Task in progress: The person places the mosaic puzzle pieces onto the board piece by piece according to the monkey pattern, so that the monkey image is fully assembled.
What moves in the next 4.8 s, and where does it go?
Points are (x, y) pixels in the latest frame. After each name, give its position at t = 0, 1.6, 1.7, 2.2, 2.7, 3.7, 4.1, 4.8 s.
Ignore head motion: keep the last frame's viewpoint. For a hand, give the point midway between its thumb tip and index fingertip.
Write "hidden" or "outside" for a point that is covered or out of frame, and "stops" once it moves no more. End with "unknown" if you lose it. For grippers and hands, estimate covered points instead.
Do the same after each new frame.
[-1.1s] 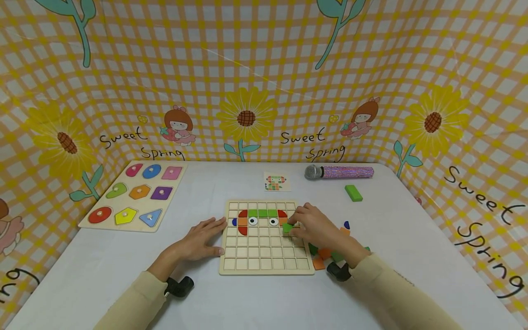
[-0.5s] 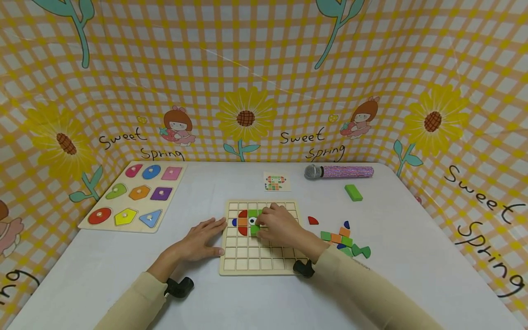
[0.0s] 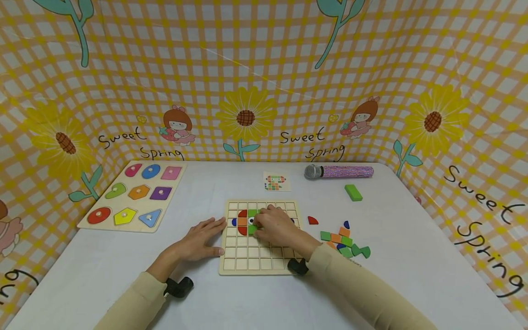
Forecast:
green square tile: (326, 236) (326, 236) (326, 236) (326, 236) (326, 236) (301, 233) (282, 227) (263, 230)
right hand: (268, 230) (319, 226) (326, 228) (334, 235) (340, 236) (317, 232) (296, 226) (280, 230)

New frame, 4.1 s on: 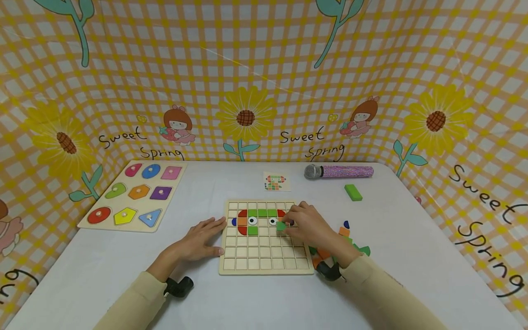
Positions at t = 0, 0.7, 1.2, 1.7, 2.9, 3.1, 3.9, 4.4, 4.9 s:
green square tile: (281, 226) (263, 230) (264, 230) (268, 229) (273, 230) stops
right hand: (296, 226) (279, 229) (280, 229) (283, 227) (289, 229) (292, 228) (333, 226) (330, 217) (322, 219)

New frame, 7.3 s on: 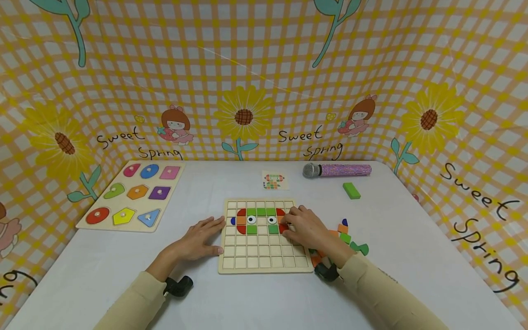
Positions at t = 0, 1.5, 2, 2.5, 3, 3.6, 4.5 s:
green quarter-circle tile: hidden (311, 245) (313, 245) (296, 239) (262, 240) (242, 239) (240, 239)
right hand: (296, 227) (324, 244) (326, 243) (311, 236) (279, 238) (259, 237) (258, 239)

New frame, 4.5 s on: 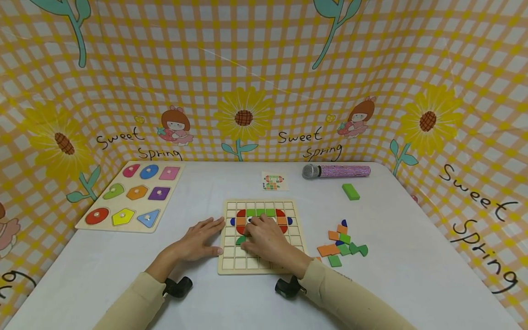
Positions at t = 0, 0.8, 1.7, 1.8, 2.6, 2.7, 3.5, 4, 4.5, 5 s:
orange square tile: (323, 250) hidden (324, 249) (323, 249) (320, 249) (315, 248) (262, 240) (252, 239) stops
right hand: (258, 240) (294, 242) (332, 251) (333, 251) (332, 249) (327, 248) (276, 239) (265, 239) (265, 239) (273, 239)

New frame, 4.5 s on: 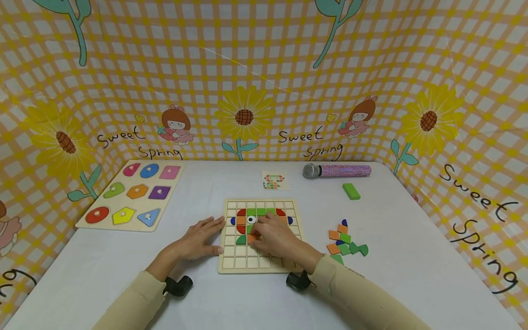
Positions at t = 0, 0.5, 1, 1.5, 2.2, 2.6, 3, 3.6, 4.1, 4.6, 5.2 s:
orange square tile: hidden hidden hidden (318, 260) (318, 259) (302, 251) (279, 244) (264, 239) stops
right hand: (265, 238) (273, 239) (305, 249) (329, 260) (332, 258) (317, 250) (293, 244) (279, 238) (278, 238) (284, 237) (331, 233)

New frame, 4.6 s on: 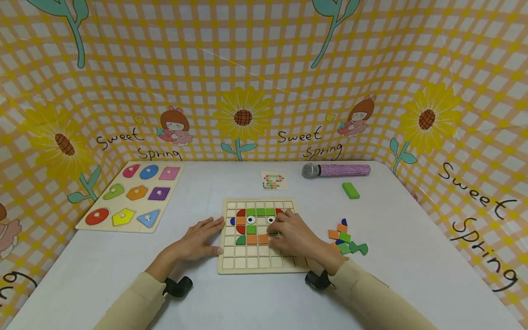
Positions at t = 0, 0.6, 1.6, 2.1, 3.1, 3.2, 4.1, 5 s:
light green square tile: (344, 237) hidden (344, 237) (345, 237) (268, 245) (261, 247) (240, 250) (240, 251)
right hand: (283, 237) (331, 233) (361, 239) (360, 237) (284, 244) (277, 245) (257, 249) (288, 245)

